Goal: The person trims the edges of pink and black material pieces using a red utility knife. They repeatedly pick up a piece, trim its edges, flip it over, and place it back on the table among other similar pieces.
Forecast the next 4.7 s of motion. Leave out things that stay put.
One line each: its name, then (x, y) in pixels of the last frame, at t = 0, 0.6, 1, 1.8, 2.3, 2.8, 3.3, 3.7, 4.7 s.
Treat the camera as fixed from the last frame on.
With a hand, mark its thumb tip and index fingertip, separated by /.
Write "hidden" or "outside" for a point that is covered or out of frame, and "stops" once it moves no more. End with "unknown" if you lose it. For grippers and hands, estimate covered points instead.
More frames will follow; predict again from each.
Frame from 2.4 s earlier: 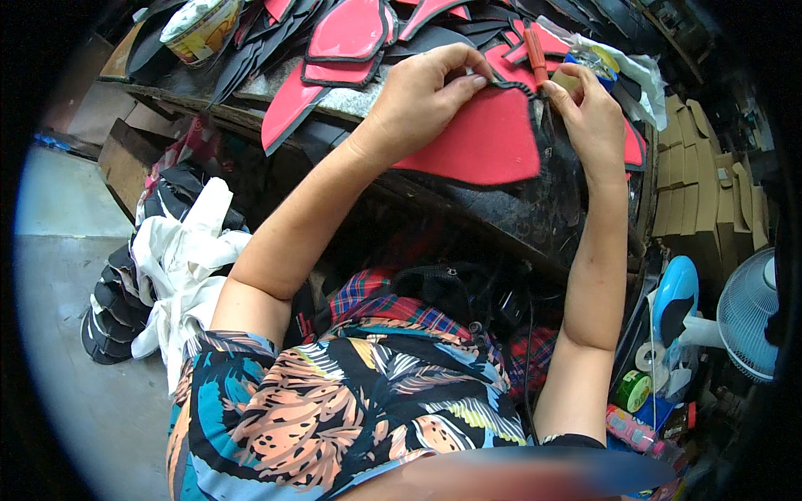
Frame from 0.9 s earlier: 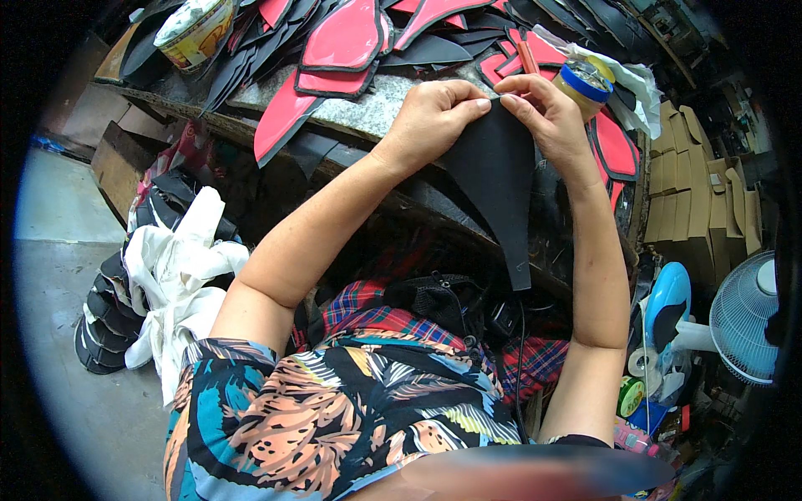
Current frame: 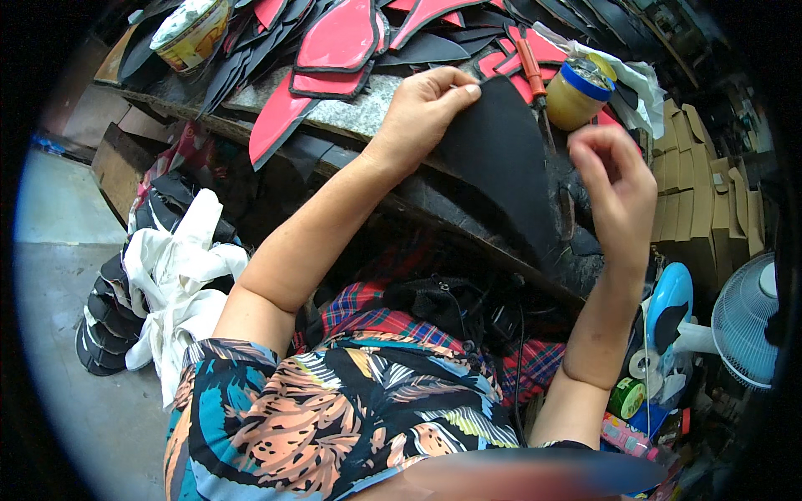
pink and black material piece: (499, 148) (532, 122) (533, 130) (531, 138) (531, 138) (529, 139) (521, 143) (519, 147) (514, 178)
left hand: (474, 88)/(479, 93) (474, 121)/(480, 106) (477, 114)/(476, 100) (482, 108)/(476, 101) (485, 108)/(484, 92) (487, 107)/(484, 98) (487, 113)/(482, 104) (490, 118)/(485, 105) (516, 112)/(516, 119)
right hand: (561, 154)/(556, 140) (543, 136)/(530, 125) (541, 144)/(533, 133) (533, 151)/(536, 130) (529, 150)/(533, 130) (526, 151)/(528, 133) (521, 153)/(522, 138) (524, 152)/(523, 139) (530, 152)/(517, 141)

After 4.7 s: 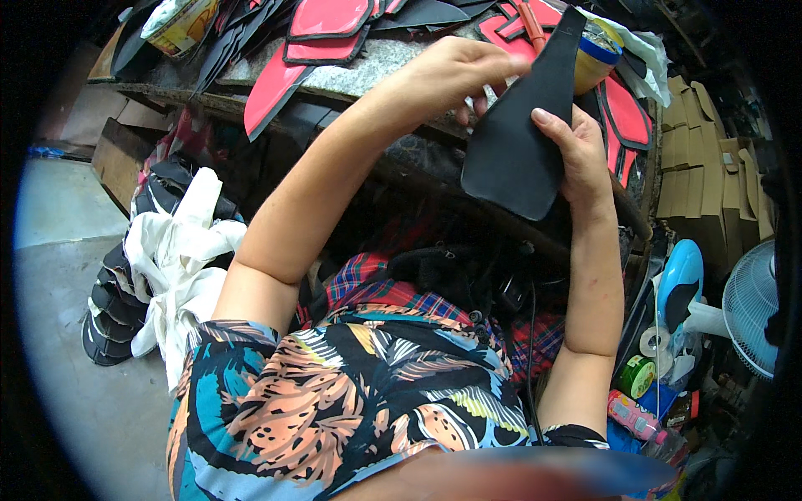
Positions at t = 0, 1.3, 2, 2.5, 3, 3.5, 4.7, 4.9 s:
pink and black material piece: (520, 140) (502, 97) (494, 77) (494, 75) (489, 72) (499, 77) (484, 93) (478, 91)
dark cobbler's hammer: hidden (548, 66) (572, 81) (579, 118) (551, 126) (554, 127) (559, 116) (583, 101)
left hand: (520, 70)/(520, 80) (471, 51)/(457, 51) (467, 34)/(455, 35) (463, 32)/(452, 34) (459, 32)/(446, 34) (476, 56)/(463, 29) (470, 61)/(486, 37) (458, 58)/(464, 26)
right hand: (537, 113)/(522, 103) (541, 96)/(547, 69) (561, 129)/(567, 96) (582, 156)/(588, 126) (573, 146)/(582, 119) (565, 161)/(573, 137) (571, 145)/(579, 124) (597, 144)/(605, 119)

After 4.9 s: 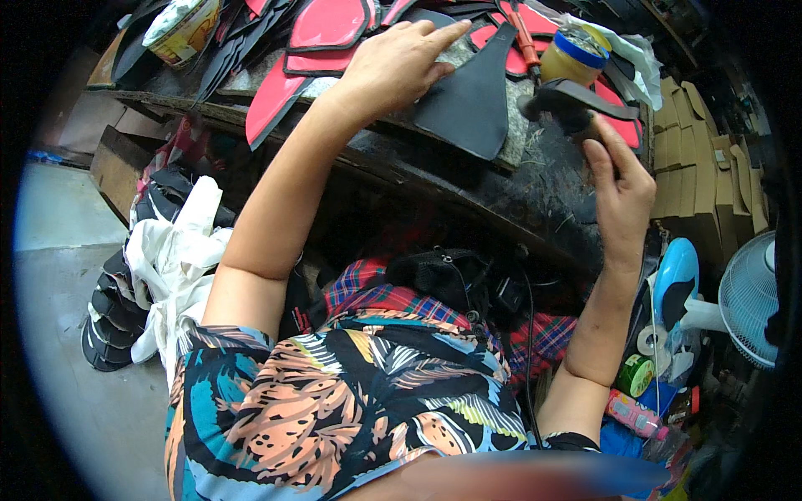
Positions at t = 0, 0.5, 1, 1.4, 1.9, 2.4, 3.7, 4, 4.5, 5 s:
pink and black material piece: (470, 100) (461, 109) (445, 151) (434, 163) (431, 168) (442, 160) (462, 97) (465, 91) (464, 88) (458, 71)
dark cobbler's hammer: (571, 106) (507, 62) (496, 80) (519, 89) (566, 63) (526, 86) (583, 107) (570, 116) (560, 116) (463, 114)
left hand: (450, 69)/(456, 37) (422, 148)/(439, 130) (395, 182)/(415, 164) (376, 193)/(401, 171) (366, 197)/(391, 176) (380, 187)/(406, 169) (425, 134)/(437, 125) (427, 129)/(440, 121) (415, 108)/(446, 90) (364, 75)/(382, 58)
right hand: (586, 147)/(593, 123) (522, 86)/(528, 67) (515, 104)/(522, 77) (538, 115)/(548, 89) (565, 100)/(568, 80) (543, 110)/(551, 89) (584, 148)/(591, 124) (574, 155)/(584, 127) (545, 163)/(554, 137) (488, 137)/(491, 106)

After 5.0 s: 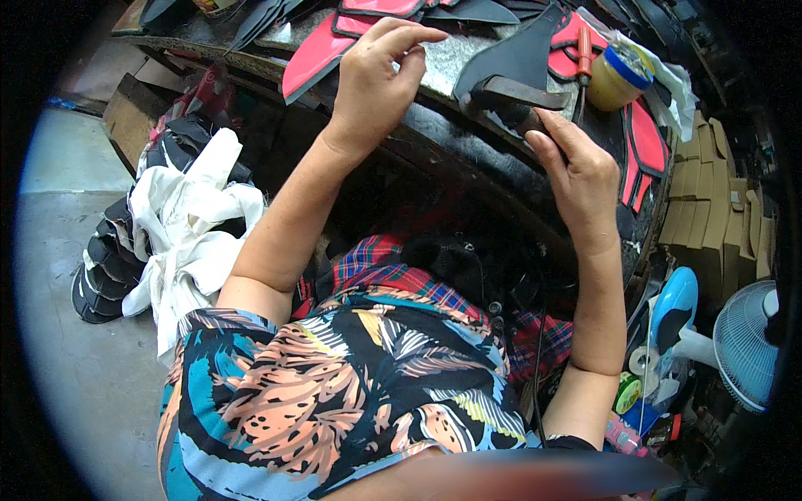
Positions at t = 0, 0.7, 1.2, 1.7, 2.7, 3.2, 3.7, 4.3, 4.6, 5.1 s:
pink and black material piece: (514, 63) (509, 81) (507, 83) (498, 98) (465, 82) outside outside outside stops
dark cobbler's hammer: (511, 105) (529, 14) (528, 19) (558, 10) (609, 152) (597, 161) (597, 161) (596, 159) (600, 163) (604, 174)
left hand: (418, 47)/(439, 35) (457, 111)/(471, 93) (464, 118)/(471, 109) (446, 131)/(462, 122) (390, 86)/(397, 67) outside outside (562, 54)/(564, 33) (557, 48)/(557, 31) (553, 17)/(562, 18)
right hand: (533, 132)/(540, 104) (536, 62)/(542, 41) (541, 59)/(548, 37) (577, 65)/(584, 35) (601, 178)/(613, 156) (586, 188)/(601, 161) (585, 188)/(601, 162) (586, 186)/(601, 162) (583, 184)/(601, 159) (570, 86)/(580, 67)

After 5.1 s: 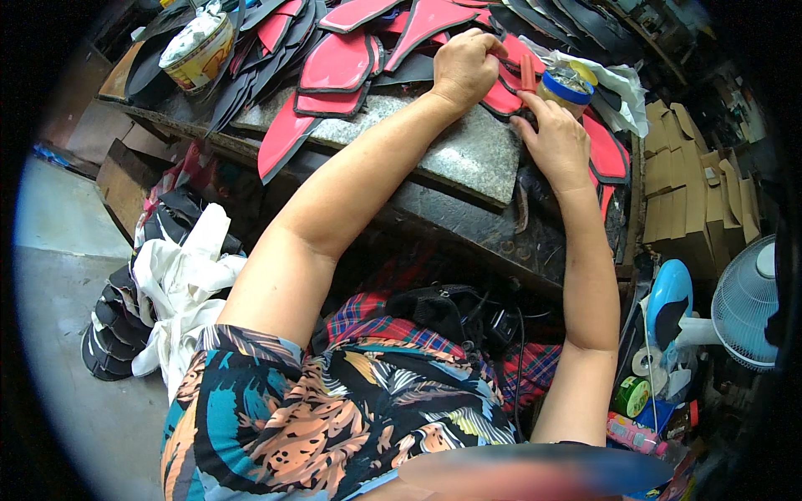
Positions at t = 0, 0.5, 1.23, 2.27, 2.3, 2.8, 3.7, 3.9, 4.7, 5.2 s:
pink and black material piece: (504, 90) (478, 98) (456, 138) (499, 160) (496, 152) (498, 138) (487, 151) (489, 151) (492, 155) (489, 166)
left hand: (492, 56)/(501, 55) (430, 106)/(445, 99) (392, 185)/(397, 167) (472, 95)/(468, 90) (475, 89)/(471, 83) (442, 98)/(448, 69) (447, 117)/(446, 111) (455, 118)/(454, 111) (463, 123)/(456, 115) (476, 131)/(460, 125)
right hand: (518, 120)/(524, 98) (523, 114)/(520, 101) (525, 114)/(520, 101) (505, 187)/(495, 109) (505, 194)/(494, 113) (503, 128)/(494, 117) (496, 141)/(492, 124) (498, 138)/(495, 124) (493, 142)/(492, 129) (489, 149)/(485, 138)

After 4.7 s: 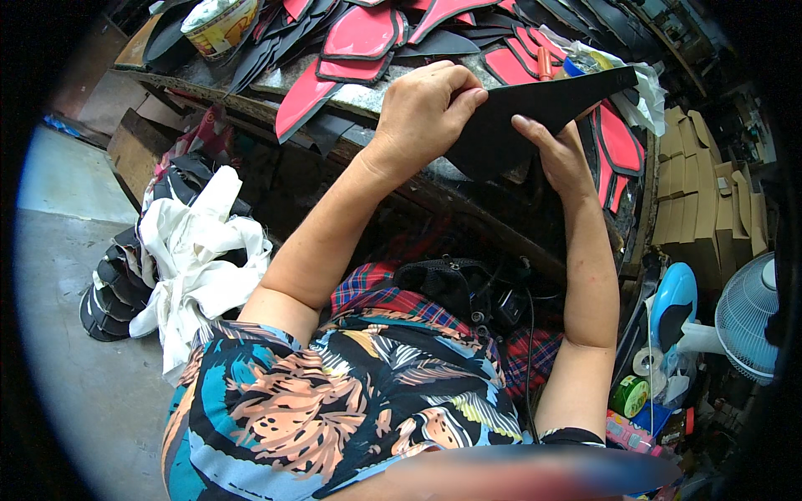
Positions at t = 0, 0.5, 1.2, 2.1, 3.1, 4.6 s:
pink and black material piece: (514, 120) (510, 129) (504, 147) (487, 148) (501, 138) (509, 127)
left hand: (485, 96)/(478, 89) (497, 104)/(481, 98) (507, 98)/(497, 110) (487, 117)/(491, 96) (470, 118)/(476, 89) (389, 80)/(390, 67)
right hand: (513, 119)/(512, 107) (508, 125)/(505, 115) (520, 118)/(504, 112) (510, 147)/(501, 117) (545, 116)/(560, 123) (540, 118)/(545, 119)

